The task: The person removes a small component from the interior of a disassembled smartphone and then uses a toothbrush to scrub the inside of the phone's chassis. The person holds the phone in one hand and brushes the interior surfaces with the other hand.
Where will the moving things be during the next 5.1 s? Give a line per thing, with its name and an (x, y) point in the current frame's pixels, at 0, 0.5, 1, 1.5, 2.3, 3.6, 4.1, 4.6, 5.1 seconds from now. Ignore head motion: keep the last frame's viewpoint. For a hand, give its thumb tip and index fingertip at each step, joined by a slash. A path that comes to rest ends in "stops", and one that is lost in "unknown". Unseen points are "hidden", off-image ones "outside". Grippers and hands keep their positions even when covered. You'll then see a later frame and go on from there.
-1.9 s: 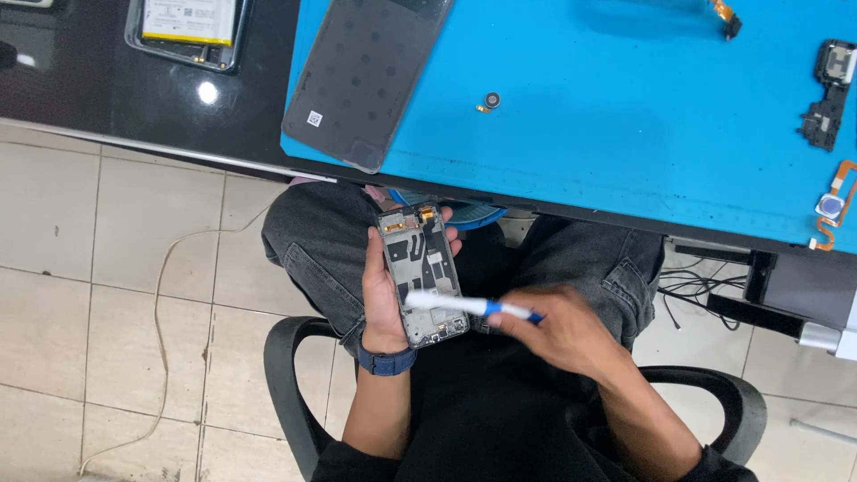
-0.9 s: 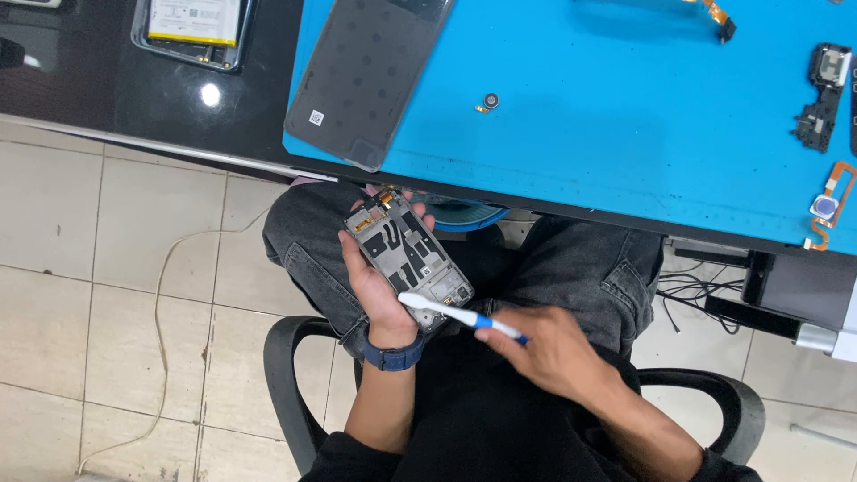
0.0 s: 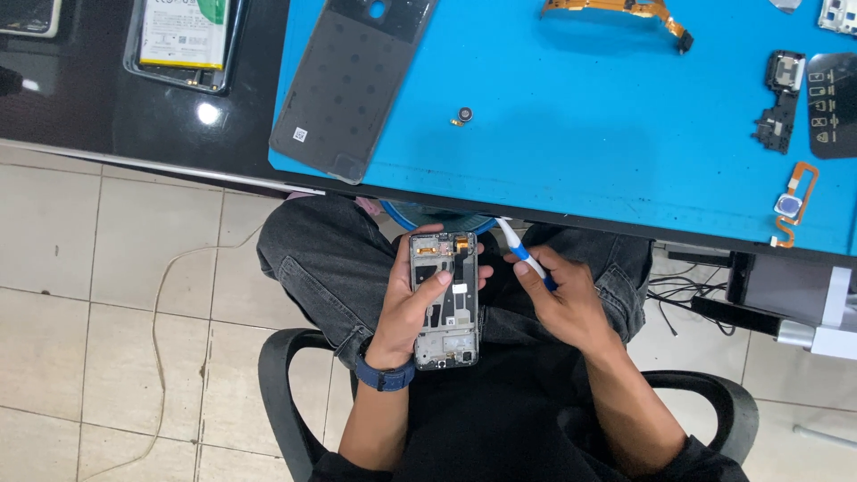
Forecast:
disassembled smartphone chassis: (446, 300) (426, 292) (427, 293) (423, 289) (423, 288) (423, 278) (419, 277) (416, 277) (412, 275)
white and blue toothbrush: (518, 249) (500, 255) (488, 263) (521, 285) (488, 259) (490, 251) (516, 231) (475, 246) (464, 261)
left hand: (443, 273)/(438, 226) (358, 259)/(409, 222) (414, 255)/(406, 221) (439, 275)/(403, 222) (437, 280)/(407, 229) (438, 271)/(410, 222) (431, 270)/(406, 222) (433, 265)/(405, 219) (427, 267)/(394, 221)
right hand: (516, 258)/(507, 260) (509, 282)/(504, 284) (502, 277)/(494, 283) (543, 290)/(532, 295) (503, 271)/(493, 263) (498, 259)/(494, 271) (511, 238)/(500, 255) (493, 250)/(489, 266) (479, 263)/(479, 270)

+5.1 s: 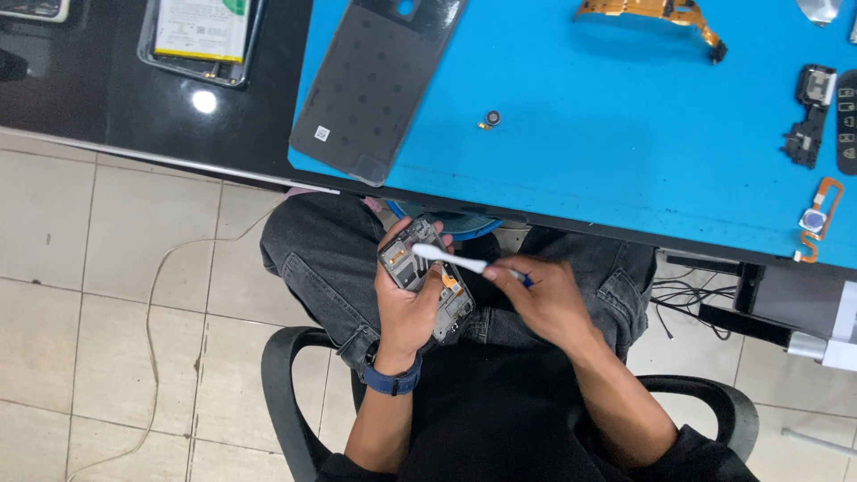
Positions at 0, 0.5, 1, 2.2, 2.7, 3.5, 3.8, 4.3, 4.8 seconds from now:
disassembled smartphone chassis: (426, 278) (415, 271) (403, 263) (403, 255) (400, 263) (427, 276) (428, 278) (410, 269) (419, 275)
white and blue toothbrush: (478, 266) (482, 289) (471, 286) (489, 285) (499, 272) (462, 323) (458, 322) (462, 317) (473, 278)
left hand: (441, 270)/(410, 223) (430, 262)/(394, 221) (418, 255)/(380, 210) (413, 246)/(378, 210) (416, 248)/(374, 212) (453, 272)/(415, 235) (451, 274)/(417, 240) (431, 261)/(392, 231) (430, 263)/(387, 223)
right hand: (494, 269)/(493, 276) (496, 296)/(489, 300) (482, 298)/(476, 308) (501, 293)/(496, 303) (512, 281)/(507, 290) (466, 311)/(451, 260) (465, 318)/(449, 262) (459, 322)/(453, 266) (485, 291)/(495, 296)

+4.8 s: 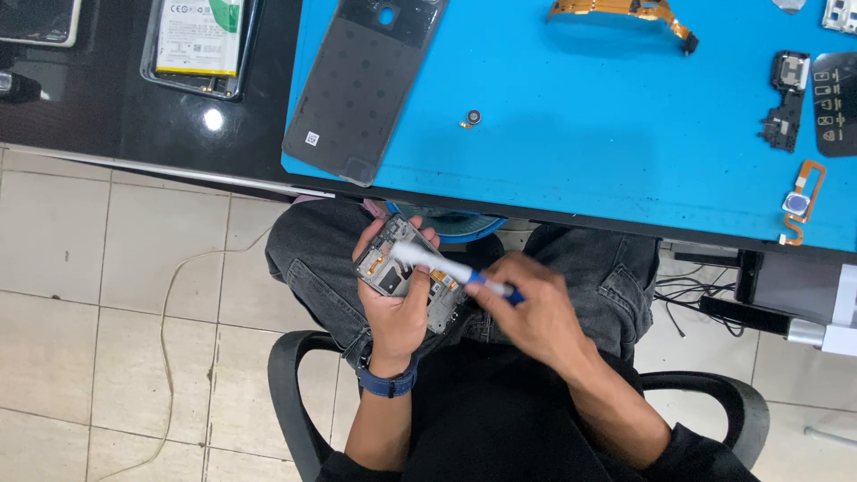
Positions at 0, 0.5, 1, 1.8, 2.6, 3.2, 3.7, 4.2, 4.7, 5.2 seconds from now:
disassembled smartphone chassis: (411, 273) (415, 278) (423, 300) (427, 304) (391, 271) (388, 278) (394, 275) (394, 273) (389, 271) (421, 284)
white and blue toothbrush: (463, 273) (481, 250) (476, 260) (465, 302) (458, 314) (485, 294) (483, 318) (486, 303) (524, 273) (489, 281)
left hand: (421, 261)/(377, 224) (428, 267)/(391, 223) (344, 265)/(402, 222) (330, 275)/(417, 218) (304, 272)/(343, 216) (298, 284)/(326, 223) (304, 286)/(327, 225) (305, 288)/(328, 225) (297, 282)/(321, 220) (333, 297)/(362, 233)
right hand: (476, 285)/(486, 290) (489, 268)/(505, 274) (486, 275)/(501, 277) (483, 306)/(503, 301) (476, 318)/(491, 321) (494, 305)/(513, 309) (498, 318)/(517, 326) (497, 312)/(513, 319) (532, 290)/(541, 289) (500, 293)/(506, 289)

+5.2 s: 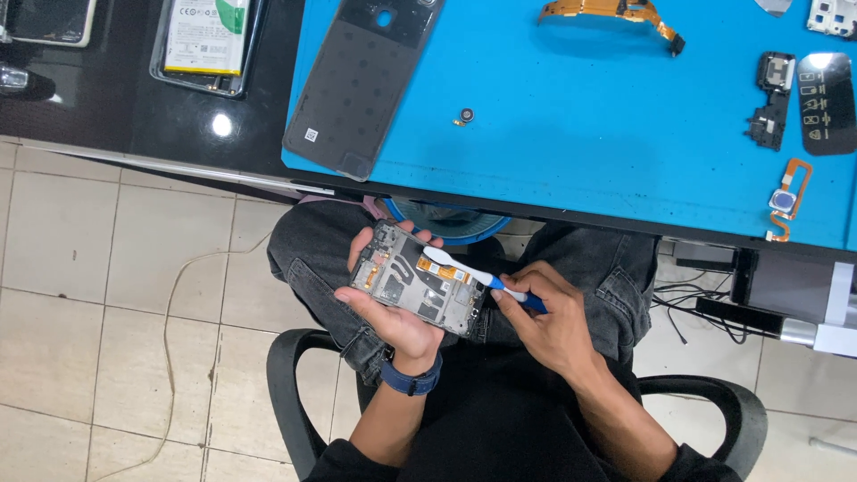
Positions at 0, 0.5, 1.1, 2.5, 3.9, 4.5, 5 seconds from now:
disassembled smartphone chassis: (418, 280) (429, 282) (449, 290) (443, 287) (442, 278) (435, 275) (431, 276)
white and blue toothbrush: (486, 278) (500, 285) (501, 277) (477, 298) (475, 298) (463, 317) (462, 307)
left hand: (331, 291)/(361, 229) (353, 289)/(390, 230) (376, 281)/(420, 232) (373, 278)/(416, 232) (365, 281)/(403, 232) (352, 288)/(390, 234) (351, 284)/(391, 231)
right hand: (497, 290)/(502, 287) (511, 296)/(519, 297) (512, 289)/(520, 289) (496, 311)/(502, 308) (488, 320)/(493, 316) (488, 317)/(497, 326) (481, 318)/(494, 320)

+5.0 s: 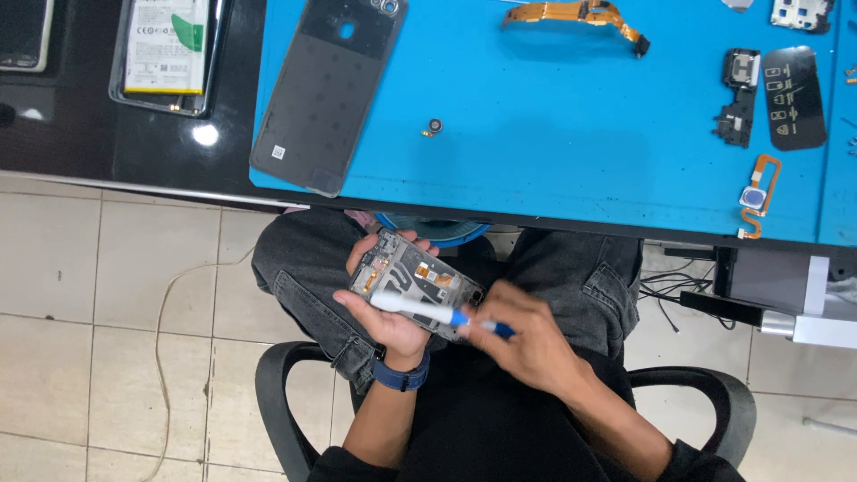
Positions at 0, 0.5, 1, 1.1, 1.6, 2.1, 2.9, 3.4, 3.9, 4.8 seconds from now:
disassembled smartphone chassis: (414, 285) (414, 280) (377, 264) (379, 263) (376, 262) (384, 266) (395, 261) (393, 258) (403, 254) (411, 256)
white and blue toothbrush: (446, 315) (468, 314) (520, 261) (509, 270) (498, 280) (516, 263) (498, 276) (509, 281) (490, 314) (495, 302)
left hand: (333, 297)/(371, 242) (336, 301)/(374, 240) (289, 297)/(309, 228) (289, 292)/(306, 226) (284, 278)/(309, 214) (292, 275)/(318, 216) (348, 276)/(403, 222) (347, 276)/(402, 222) (353, 269)/(420, 227) (359, 261)/(427, 225)
right hand: (465, 325)/(478, 327) (481, 326)/(495, 327) (531, 279)/(540, 282) (517, 288)/(528, 292) (500, 311)/(511, 315) (523, 295)/(527, 288) (502, 305)/(514, 309) (513, 309)/(527, 316) (506, 327)/(517, 332) (508, 322)/(525, 330)

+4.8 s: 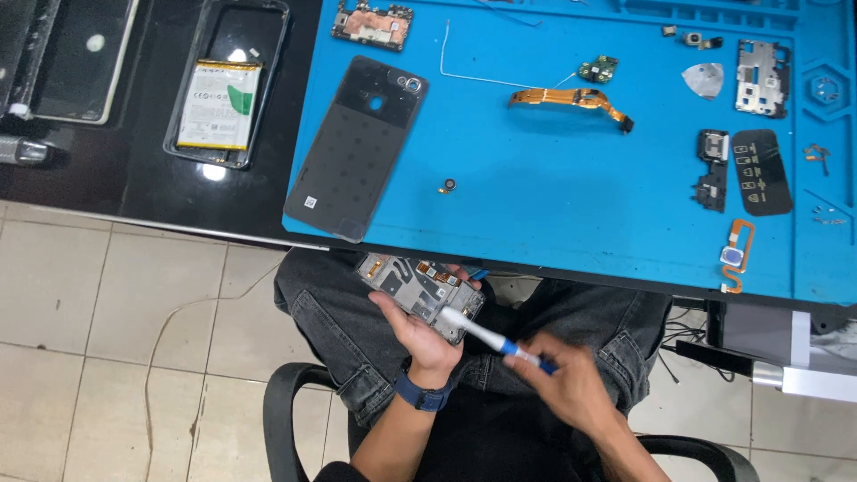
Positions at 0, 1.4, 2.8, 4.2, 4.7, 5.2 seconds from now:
disassembled smartphone chassis: (420, 295) (395, 295) (399, 302) (408, 304) (399, 303) (400, 303)
white and blue toothbrush: (498, 343) (525, 341) (503, 322) (498, 328) (495, 332) (492, 334)
left hand: (370, 298)/(436, 265) (343, 317)/(406, 262) (351, 327)/(408, 269) stops
right hand: (511, 363)/(528, 371) (541, 349)/(535, 350) (502, 347)/(499, 347) (497, 352)/(493, 367) (491, 353)/(491, 374) (486, 358)/(491, 382)

